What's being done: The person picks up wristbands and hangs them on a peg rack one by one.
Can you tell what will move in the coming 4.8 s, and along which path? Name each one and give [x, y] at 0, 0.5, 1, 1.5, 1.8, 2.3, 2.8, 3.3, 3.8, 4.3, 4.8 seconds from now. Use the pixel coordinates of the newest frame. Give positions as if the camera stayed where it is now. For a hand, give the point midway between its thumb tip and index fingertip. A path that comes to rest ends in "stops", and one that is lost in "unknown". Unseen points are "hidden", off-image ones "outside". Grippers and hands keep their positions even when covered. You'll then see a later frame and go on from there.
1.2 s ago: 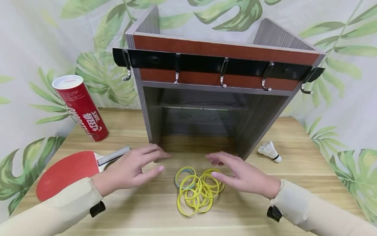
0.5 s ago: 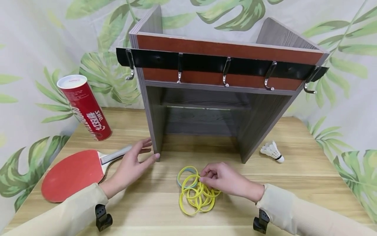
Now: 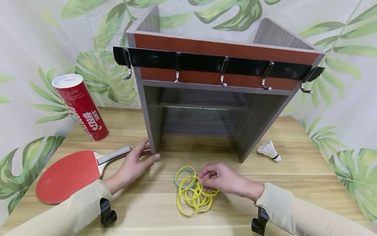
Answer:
yellow wristband: [190, 187] [191, 186] [174, 166] [144, 124] [134, 100] [128, 86] [132, 92] stops
right hand: [193, 181] [194, 180] [179, 158] [158, 122] [150, 106] [143, 99] [142, 105] [153, 116] [187, 153] [202, 171] [201, 176]

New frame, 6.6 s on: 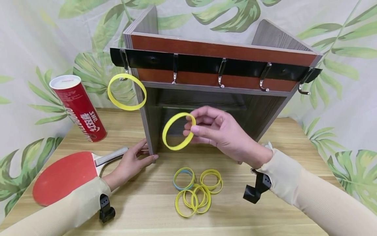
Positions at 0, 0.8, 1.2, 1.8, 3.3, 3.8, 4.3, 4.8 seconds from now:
yellow wristband: [179, 131] [174, 92] [173, 97] stops
yellow wristband: [187, 203] [187, 203] [187, 203] [187, 203] [187, 204] [187, 204] [185, 188] [194, 149]
right hand: [184, 125] [182, 96] [178, 104] [176, 114] [188, 195] [188, 194] [190, 180] [200, 144]

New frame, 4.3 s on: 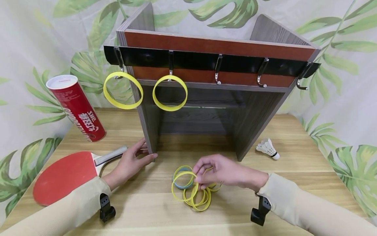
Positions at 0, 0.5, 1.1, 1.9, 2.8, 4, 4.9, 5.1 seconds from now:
yellow wristband: [184, 186] [192, 148] [214, 97] stops
right hand: [189, 178] [198, 142] [221, 102] [219, 106] [198, 148] [189, 186] [197, 189] [200, 184]

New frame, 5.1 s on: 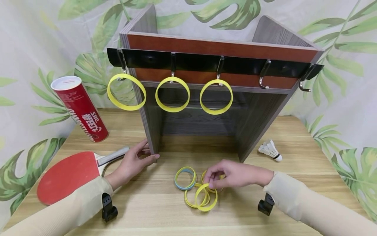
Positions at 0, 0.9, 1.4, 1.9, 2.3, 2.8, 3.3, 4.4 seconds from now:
yellow wristband: [206, 197] [245, 121] [253, 99] stops
right hand: [202, 185] [253, 115] [261, 100] [259, 104] [252, 109] [211, 138] [186, 164] [185, 164]

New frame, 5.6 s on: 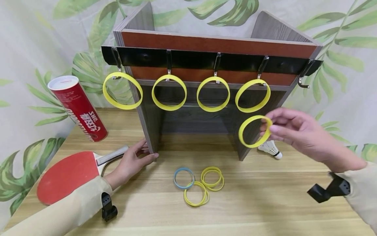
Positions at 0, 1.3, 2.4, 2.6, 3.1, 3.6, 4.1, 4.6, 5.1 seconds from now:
yellow wristband: [256, 131] [293, 97] stops
blue wristband: [184, 178] [184, 178] [184, 178] [184, 178] [184, 178] [184, 179] [182, 181] [182, 183] [166, 179]
right hand: [259, 126] [297, 99] [235, 143] [214, 153] [186, 159] [179, 170] [179, 173] [178, 173] [163, 167]

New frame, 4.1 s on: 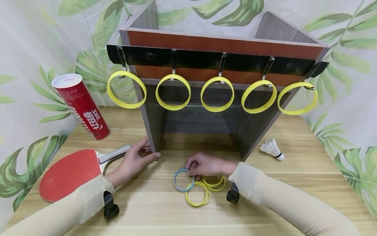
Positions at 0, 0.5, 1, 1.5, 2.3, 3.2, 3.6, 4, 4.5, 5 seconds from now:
blue wristband: [184, 180] [184, 183] [168, 179] [138, 143] [114, 94] [121, 95] [122, 93] stops
right hand: [180, 173] [180, 173] [166, 167] [144, 132] [131, 94] [133, 103] [133, 105] [136, 117] [156, 149] [184, 174]

